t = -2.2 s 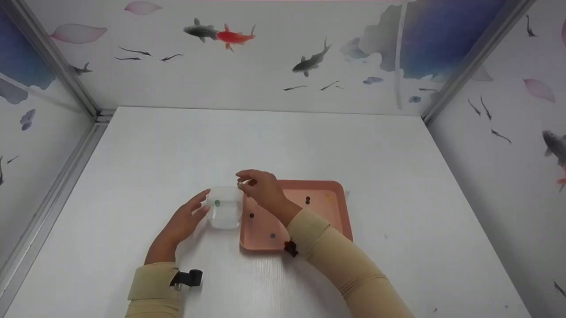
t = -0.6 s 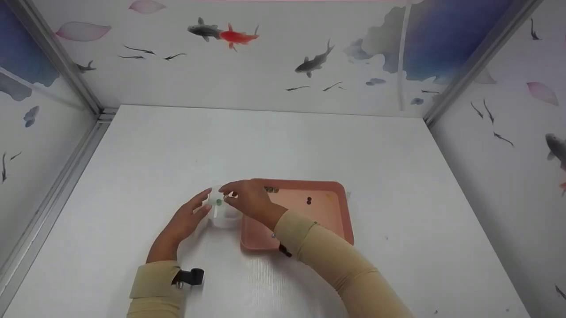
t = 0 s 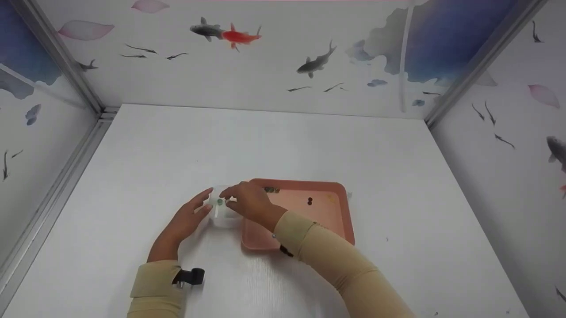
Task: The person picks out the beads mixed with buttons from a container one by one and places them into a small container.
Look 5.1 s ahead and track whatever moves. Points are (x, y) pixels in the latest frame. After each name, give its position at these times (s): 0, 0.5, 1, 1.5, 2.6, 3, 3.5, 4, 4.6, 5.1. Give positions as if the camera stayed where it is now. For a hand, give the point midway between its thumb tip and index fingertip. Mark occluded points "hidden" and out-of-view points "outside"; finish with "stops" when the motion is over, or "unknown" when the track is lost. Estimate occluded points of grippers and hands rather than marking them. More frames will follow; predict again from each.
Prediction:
clear pale glass bead: (226, 200) hidden hidden hidden (237, 223) stops
right hand: (229, 201) (228, 199) (227, 193) (227, 190) (249, 179) (257, 175) (266, 171) (276, 167) (281, 167) (283, 169)

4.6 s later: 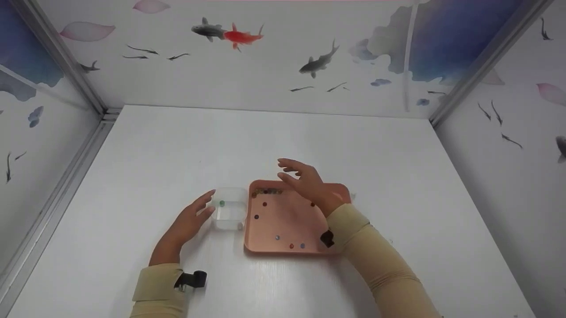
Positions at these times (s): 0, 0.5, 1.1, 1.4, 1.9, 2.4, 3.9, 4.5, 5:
right hand: (283, 169) (286, 170) (287, 175) (287, 177) (286, 181) (285, 185) (283, 194) (282, 190) (282, 189)

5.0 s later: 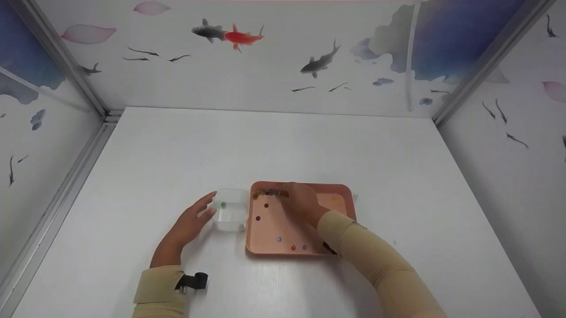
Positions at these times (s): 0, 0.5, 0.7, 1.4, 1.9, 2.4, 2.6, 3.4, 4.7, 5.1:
green glass bead: (282, 193) (282, 193) (282, 193) (282, 190) (283, 184) (284, 180) (284, 177) (282, 169) (271, 168) (267, 169)
right hand: (283, 190) (282, 191) (282, 190) (282, 189) (285, 184) (286, 178) (286, 176) (286, 167) (274, 166) (270, 168)

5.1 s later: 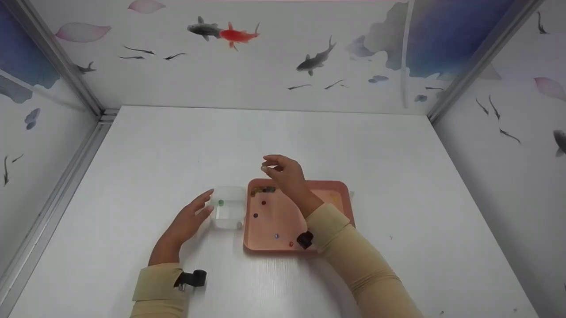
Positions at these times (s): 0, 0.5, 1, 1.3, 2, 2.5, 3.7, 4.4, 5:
green glass bead: (264, 166) (257, 170) (248, 175) (242, 177) (234, 185) (231, 188) (226, 198) (225, 201) (226, 203)
right hand: (267, 165) (261, 168) (251, 173) (246, 175) (238, 184) (234, 188) (230, 198) (230, 202) (231, 203)

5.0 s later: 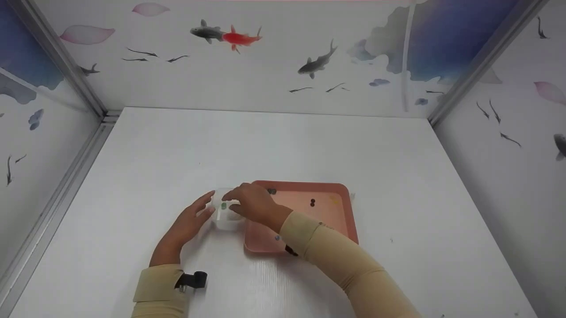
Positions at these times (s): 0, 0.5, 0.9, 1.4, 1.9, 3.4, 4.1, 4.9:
right hand: (232, 204) (230, 199) (230, 195) (233, 193) (241, 190) (269, 177) (275, 179) (278, 184)

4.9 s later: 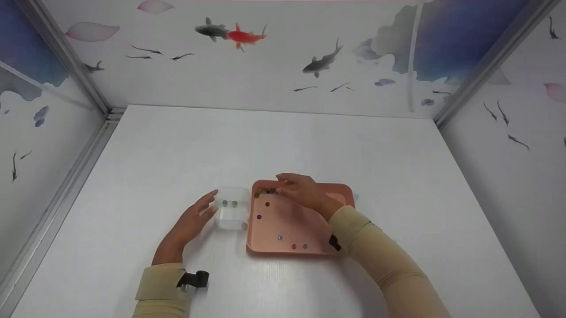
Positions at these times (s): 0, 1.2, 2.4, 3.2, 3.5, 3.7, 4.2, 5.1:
yellow-green glass bead: (275, 191) (275, 191) (275, 191) (276, 191) (277, 192) (277, 190) (279, 188) (280, 178)

